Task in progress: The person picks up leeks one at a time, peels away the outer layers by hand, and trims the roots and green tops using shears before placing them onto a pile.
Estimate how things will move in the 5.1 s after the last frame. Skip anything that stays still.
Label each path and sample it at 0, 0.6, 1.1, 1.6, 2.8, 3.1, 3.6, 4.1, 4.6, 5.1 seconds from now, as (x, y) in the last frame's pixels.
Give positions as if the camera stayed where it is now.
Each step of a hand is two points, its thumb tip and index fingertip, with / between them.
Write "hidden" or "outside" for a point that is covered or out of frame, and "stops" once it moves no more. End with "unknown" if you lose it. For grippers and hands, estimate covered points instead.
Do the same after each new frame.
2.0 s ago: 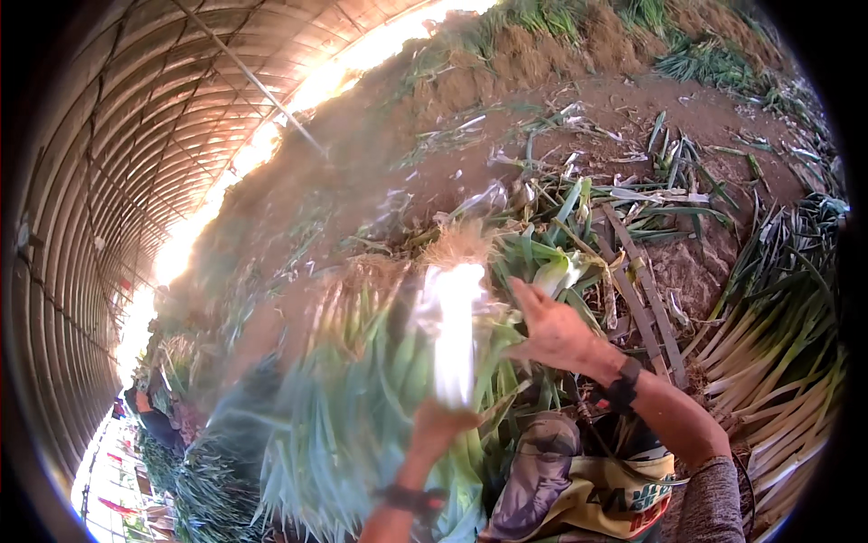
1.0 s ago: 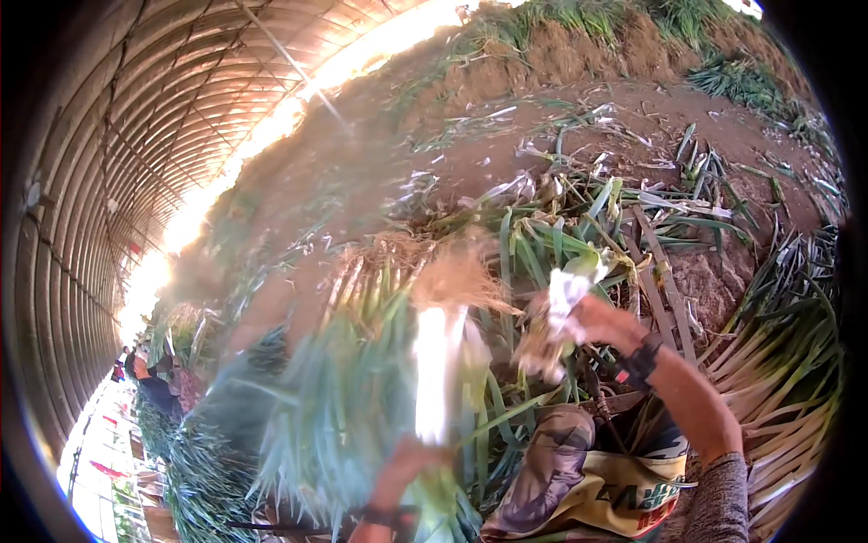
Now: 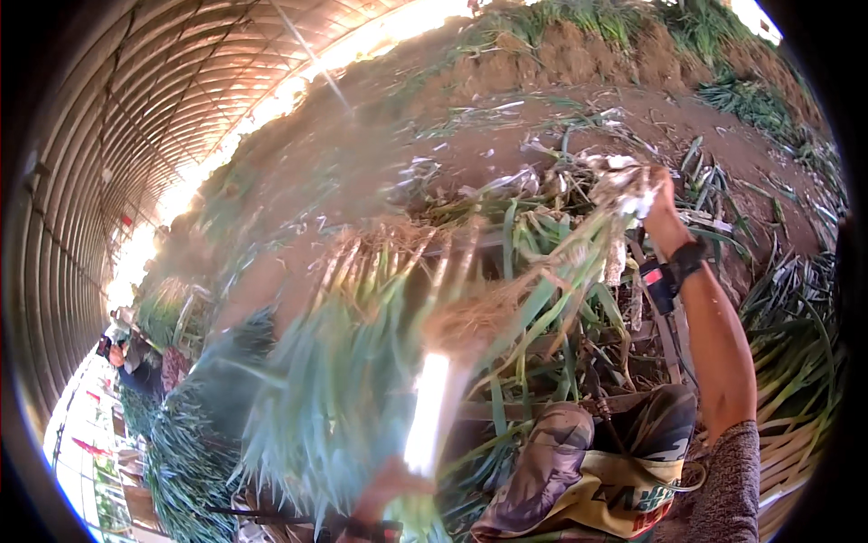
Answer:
bunch of peeled leeks: (422, 455) (419, 439) (478, 418) (479, 423) (293, 454) (250, 451) (280, 480) (232, 444) (268, 335) (628, 358)
handful of leek peelings: (613, 201) (513, 135) (519, 225) stops
left hand: (426, 490)/(426, 469) (427, 467)/(423, 460) (503, 449)/(474, 444) (493, 452)/(473, 437) (310, 460)/(304, 417) (246, 461)/(242, 421) (293, 528)/(278, 484) (243, 447)/(220, 390) (267, 293)/(251, 279) (512, 362)/(516, 334)
right hand: (644, 163)/(629, 161) (570, 158)/(552, 145) (501, 361)/(503, 342) (623, 190)/(605, 158) (523, 395)/(532, 393) (581, 288)/(582, 288) (451, 446)/(420, 428) (596, 282)/(580, 259) (650, 319)/(640, 282) (610, 317)/(584, 283)

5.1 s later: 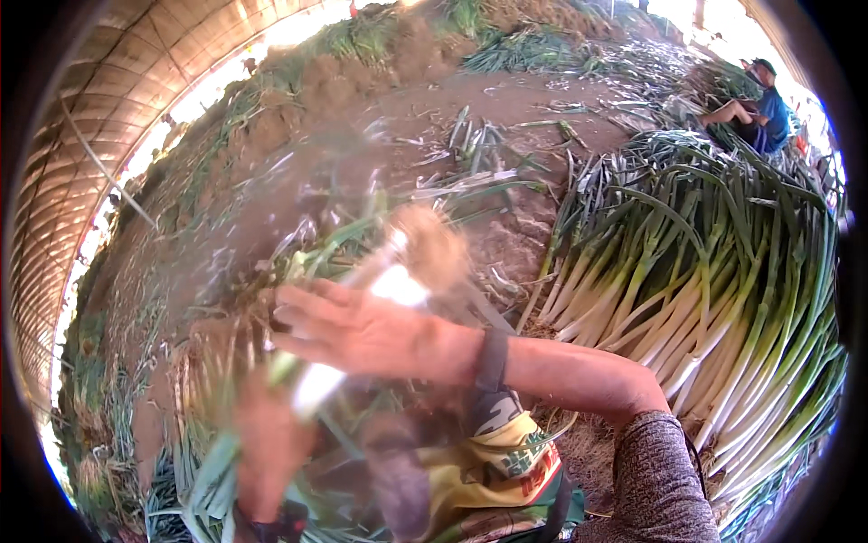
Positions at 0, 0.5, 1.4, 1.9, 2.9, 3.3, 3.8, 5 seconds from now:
bunch of peeled leeks: (305, 384) (326, 389) (589, 175) (571, 234) (532, 235) hidden hidden hidden
metal shears: (397, 373) (397, 373) (397, 373) (397, 373) (397, 373) (397, 373) (397, 373) (367, 368)
left hand: (297, 413)/(281, 391) (338, 428)/(324, 409) (292, 447)/(283, 434) (312, 472)/(306, 459) (339, 480)/(334, 471) (328, 466)/(318, 460) (265, 424)/(246, 418) (257, 403)/(247, 409)
right hand: (338, 340)/(281, 331) (388, 352)/(358, 337) (588, 209)/(598, 208) (559, 259)/(569, 267) (423, 369)/(423, 346) (422, 403)/(408, 372) (424, 401)/(422, 348) (379, 402)/(379, 353)

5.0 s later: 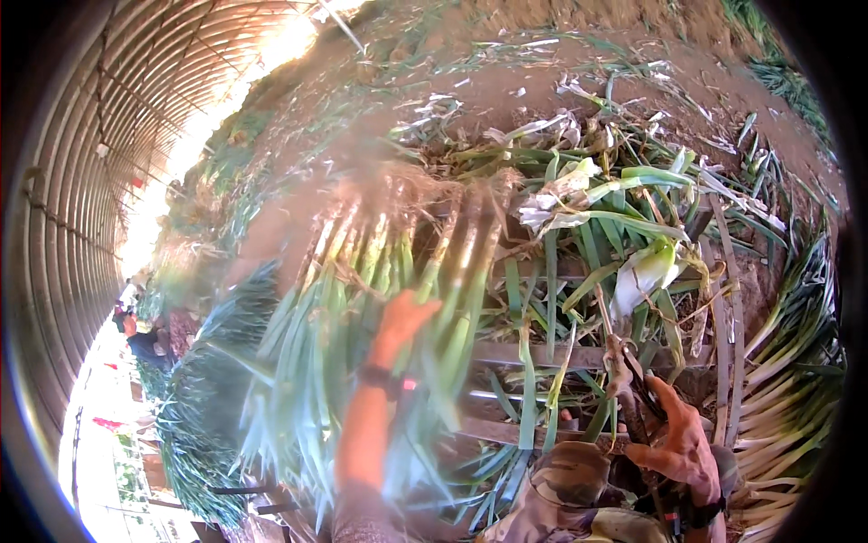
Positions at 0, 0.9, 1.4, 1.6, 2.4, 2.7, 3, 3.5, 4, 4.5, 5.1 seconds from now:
long leek: (471, 305) (558, 344) (543, 361) (552, 350) (559, 358) (562, 358) (562, 358) (560, 356) (558, 351) (561, 346) (570, 354)
thick leek: (449, 299) (538, 345) (514, 347) stops
slender leek: (425, 288) (517, 341) (488, 344) stops
metal shears: (633, 387) (631, 389) (623, 407) (621, 411) (600, 429) (595, 424) (592, 422) (592, 385) (588, 322) (584, 291) (630, 413)
left hand: (438, 305)/(415, 299) (528, 388)/(509, 363) (519, 386)/(517, 359) (549, 386)/(540, 366) (568, 376)/(549, 359) (569, 374)/(554, 363) (570, 379)/(556, 365) (574, 375)/(555, 348) (572, 365)/(553, 340) (567, 354)/(551, 336) (576, 369)/(563, 360)
right hand: (632, 452)/(654, 378) (630, 441)/(647, 382) (622, 450)/(635, 408) (624, 454)/(638, 408) (601, 470)/(619, 430) (594, 460)/(617, 427) (590, 459)/(613, 427) (590, 423)/(617, 398) (588, 360)/(614, 337) (588, 324)/(610, 309) (630, 457)/(652, 409)

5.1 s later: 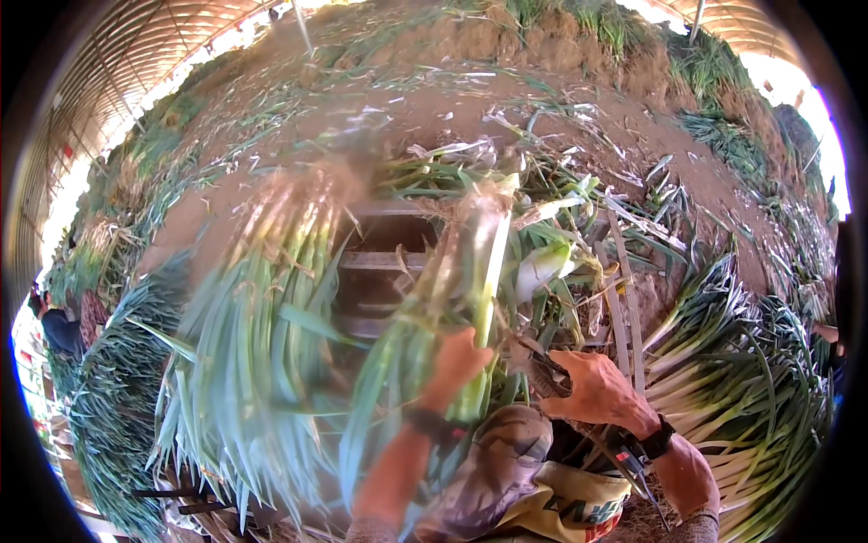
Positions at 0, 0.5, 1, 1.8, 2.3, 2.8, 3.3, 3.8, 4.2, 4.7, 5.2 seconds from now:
long leek: (481, 326) (494, 340) (472, 333) stops
thick leek: (431, 315) (431, 315) (423, 337) (430, 325) (433, 324) (445, 330) (440, 342) (439, 337) (451, 337) (453, 349) (453, 335)
metal shears: (541, 369) (530, 351) (486, 384) (477, 337) (479, 290) (509, 354) (500, 395) (491, 369) (497, 344) (480, 331) (455, 364)
left hand: (485, 349)/(472, 343) (480, 366)/(470, 358) (414, 353)/(405, 330) (437, 347)/(428, 330) (438, 349)/(428, 335) (451, 350)/(438, 333) (445, 359)/(428, 338) (447, 364)/(433, 348) (457, 362)/(445, 346) (449, 380)/(440, 365) (410, 335)/(396, 322)
right hand: (548, 406)/(560, 367) (538, 385)/(555, 352) (501, 413)/(515, 395) (488, 369)/(505, 347) (489, 313)/(496, 305) (522, 384)/(536, 359) (515, 427)/(523, 396) (504, 398)/(520, 373) (511, 379)/(527, 355) (494, 363)/(512, 341) (469, 397)/(480, 376)

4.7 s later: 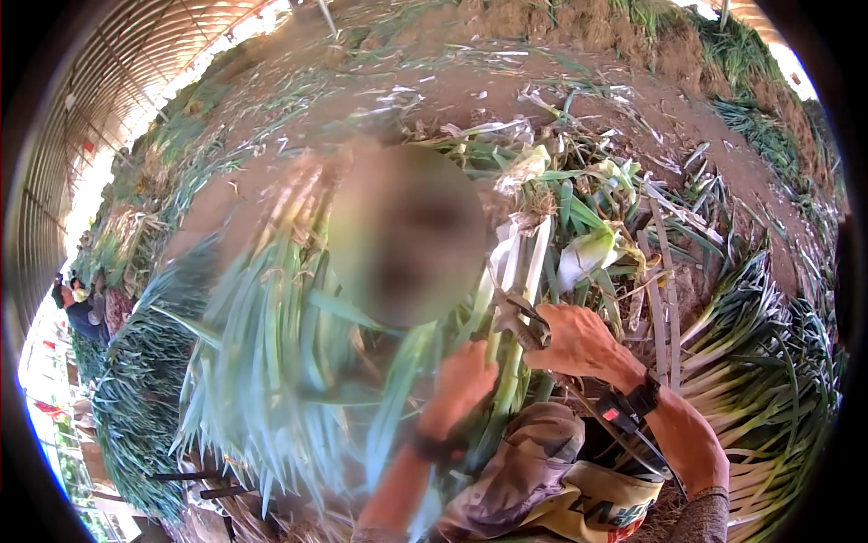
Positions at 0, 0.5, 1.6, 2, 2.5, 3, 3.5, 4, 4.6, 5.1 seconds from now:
long leek: (519, 339) (519, 339) (519, 339) (519, 339) (519, 339) (519, 339) (519, 339) (519, 339) (551, 347) (573, 394)
slender leek: (442, 306) (443, 307) (450, 307) (452, 308) (450, 306) (433, 301) (449, 327) (484, 327) (462, 315) (431, 314)
metal shears: (523, 322) (495, 357) (492, 346) (492, 313) (492, 278) (511, 337) (557, 352) (570, 365) (575, 388) hidden
left hand: (487, 368)/(478, 352) (448, 320)/(434, 306) (454, 332)/(444, 323) (452, 333)/(441, 323) (451, 333)/(438, 324) (440, 317)/(422, 307) (453, 345)/(436, 341) (499, 348)/(470, 335) (482, 344)/(459, 316) (426, 366)/(425, 328)
right hand: (536, 357)/(556, 334) (508, 393)/(521, 370) (506, 382)/(523, 359) (505, 347)/(523, 326) (502, 302)/(516, 290) (525, 376)/(531, 351) (565, 383)/(583, 357) (576, 388)/(587, 374) (566, 372)/(580, 354) (529, 356)/(567, 264)

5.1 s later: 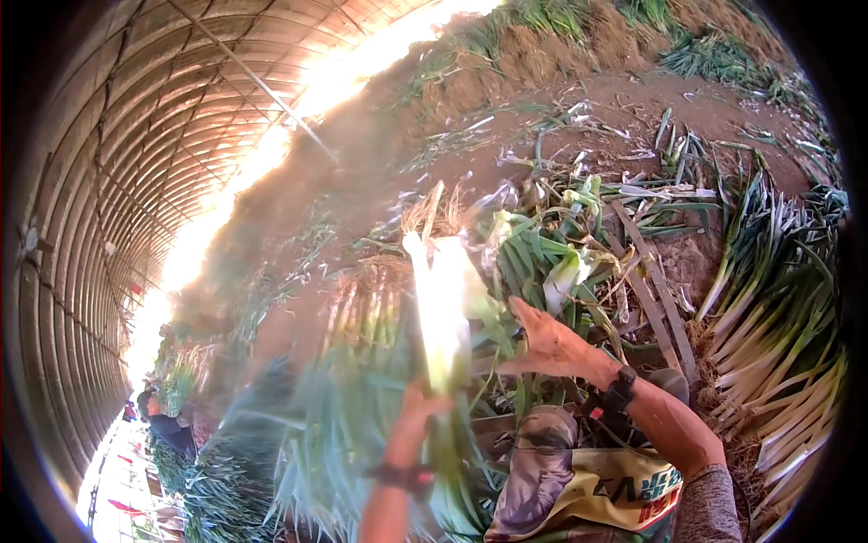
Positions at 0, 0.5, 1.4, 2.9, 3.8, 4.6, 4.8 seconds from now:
long leek: (457, 364) (449, 400) (441, 490) (440, 479) (487, 411) (522, 350) (571, 294)
thick leek: (446, 364) (440, 401) (428, 484) (428, 475) (465, 413) (503, 338) (560, 275)
slender leek: (437, 364) (433, 395) (431, 485) (438, 467) (485, 394) (491, 329) (545, 264)
strip of outer leek skin and leaves: hidden (472, 305) (583, 205) (488, 236) hidden hidden hidden
left hand: (444, 401)/(442, 378) (436, 420)/(443, 394) (441, 512)/(431, 487) (447, 491)/(454, 472) (494, 418)/(502, 401) (444, 438)/(419, 403) (417, 439)/(393, 408)
right hand: (500, 370)/(520, 296) (470, 370)/(463, 333) (613, 194)/(611, 186) (554, 217)/(542, 215) (512, 326)/(491, 327) (593, 206)/(578, 202) (647, 174)/(616, 163)

